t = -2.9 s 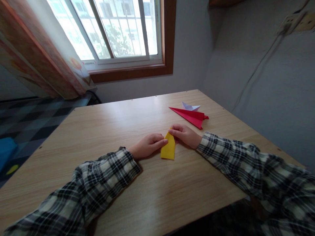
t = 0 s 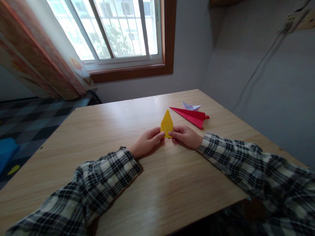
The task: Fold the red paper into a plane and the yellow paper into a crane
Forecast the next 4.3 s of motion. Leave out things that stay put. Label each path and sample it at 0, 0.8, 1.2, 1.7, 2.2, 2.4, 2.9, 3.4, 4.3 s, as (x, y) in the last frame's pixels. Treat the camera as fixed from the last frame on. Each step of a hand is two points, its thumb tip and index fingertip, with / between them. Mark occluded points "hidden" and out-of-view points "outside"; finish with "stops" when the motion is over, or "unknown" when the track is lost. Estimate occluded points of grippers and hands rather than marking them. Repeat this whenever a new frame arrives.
yellow paper crane: (167, 125) (165, 123) (169, 126) (168, 127) (169, 126) (168, 127) (167, 128) (168, 126) (171, 142)
left hand: (166, 133)/(167, 139) (164, 131)/(163, 139) (166, 133)/(165, 139) (167, 135)/(163, 135) (167, 136)/(167, 137) (166, 133)/(169, 135) (170, 142)/(172, 132) (168, 137)/(169, 135) (165, 139)/(169, 138)
right hand: (167, 133)/(169, 139) (169, 132)/(167, 133) (168, 136)/(166, 135) (167, 136)/(166, 136) (167, 134)/(166, 135) (167, 136)/(166, 136) (166, 138)/(166, 137) (166, 136)/(163, 132) (171, 138)/(165, 126)

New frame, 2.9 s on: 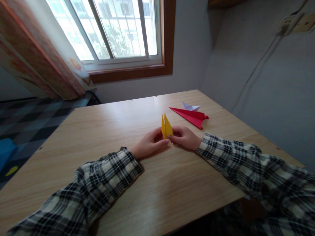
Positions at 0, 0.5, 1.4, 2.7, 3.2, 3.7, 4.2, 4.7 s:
yellow paper crane: (167, 128) (168, 126) (171, 142) (170, 145) (170, 144) (167, 132) (166, 133) (169, 139)
left hand: (170, 142)/(172, 132) (168, 137)/(168, 135) (165, 140)/(169, 138) (164, 138)/(162, 138) (165, 139)/(166, 137) (163, 135)/(158, 143) (164, 135)/(158, 144) (166, 139)/(160, 146)
right hand: (166, 138)/(165, 138) (166, 136)/(163, 132) (171, 138)/(165, 126) (172, 135)/(172, 137) (172, 135)/(172, 137) (170, 136)/(176, 141) (167, 136)/(169, 139) (167, 138)/(165, 136)

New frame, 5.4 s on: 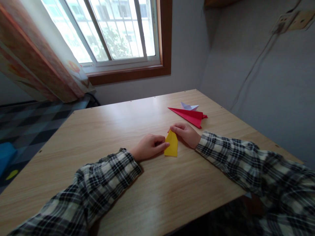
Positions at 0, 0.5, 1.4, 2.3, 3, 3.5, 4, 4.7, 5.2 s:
yellow paper crane: (171, 144) (167, 132) (165, 126) (163, 125) (163, 125) (163, 126) (164, 128) (165, 131) (164, 131)
left hand: (170, 145)/(159, 150) (168, 139)/(166, 142) (168, 136)/(168, 135) (166, 135)/(166, 134) (166, 134)/(167, 133) (164, 133)/(167, 132) (164, 135)/(168, 133) (160, 130)/(168, 133) (165, 132)/(168, 133)
right hand: (169, 127)/(168, 133) (169, 127)/(166, 125) (166, 132)/(166, 133) (168, 135)/(165, 120) (167, 133)/(166, 128) (169, 131)/(166, 129) (168, 133)/(166, 131) (169, 133)/(166, 133) (170, 133)/(166, 134)

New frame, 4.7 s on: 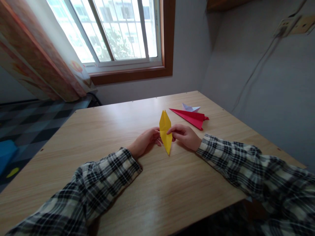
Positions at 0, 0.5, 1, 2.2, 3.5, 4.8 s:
yellow paper crane: (166, 132) (165, 132) (164, 132) (165, 134) (166, 132) (161, 127)
left hand: (161, 131)/(169, 134) (166, 133)/(169, 134) (166, 134)/(166, 136) (166, 134)/(166, 136) (165, 132)/(163, 134) (159, 126)/(163, 131)

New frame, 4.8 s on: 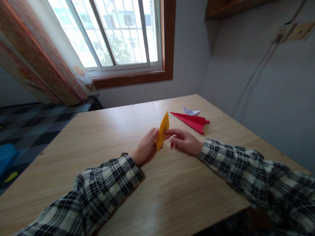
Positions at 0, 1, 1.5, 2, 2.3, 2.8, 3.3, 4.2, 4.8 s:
yellow paper crane: (162, 131) (164, 132) (165, 132) (165, 133) (165, 134) (166, 134) stops
left hand: (161, 131)/(164, 135) (163, 134)/(164, 138) (166, 136)/(165, 136) (166, 138)/(165, 134) (166, 137)/(165, 133) (164, 138)/(165, 133) (162, 137)/(166, 134) (165, 138)/(166, 134) (166, 138)/(167, 134)
right hand: (169, 141)/(164, 134) (170, 139)/(168, 120) (169, 138)/(168, 127) (169, 138)/(167, 129) (170, 139)/(166, 131) (170, 139)/(166, 134) (172, 141)/(168, 139) (171, 138)/(169, 144) (169, 135)/(172, 141)

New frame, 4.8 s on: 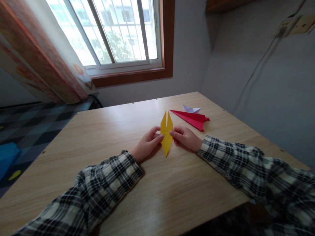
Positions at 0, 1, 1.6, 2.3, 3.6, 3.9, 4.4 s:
yellow paper crane: (166, 134) (166, 138) (166, 137) (168, 135) (162, 130) (166, 125) (168, 130)
left hand: (166, 136)/(167, 132) (168, 138)/(168, 137) (167, 137)/(167, 138) (167, 135)/(162, 141) (169, 139)/(167, 140) (160, 127)/(161, 132) (166, 134)/(165, 139)
right hand: (169, 133)/(172, 138) (168, 137)/(169, 142) (167, 138)/(170, 143) (169, 134)/(172, 140) (161, 128)/(161, 128) (164, 125)/(165, 120) (164, 121)/(165, 123)

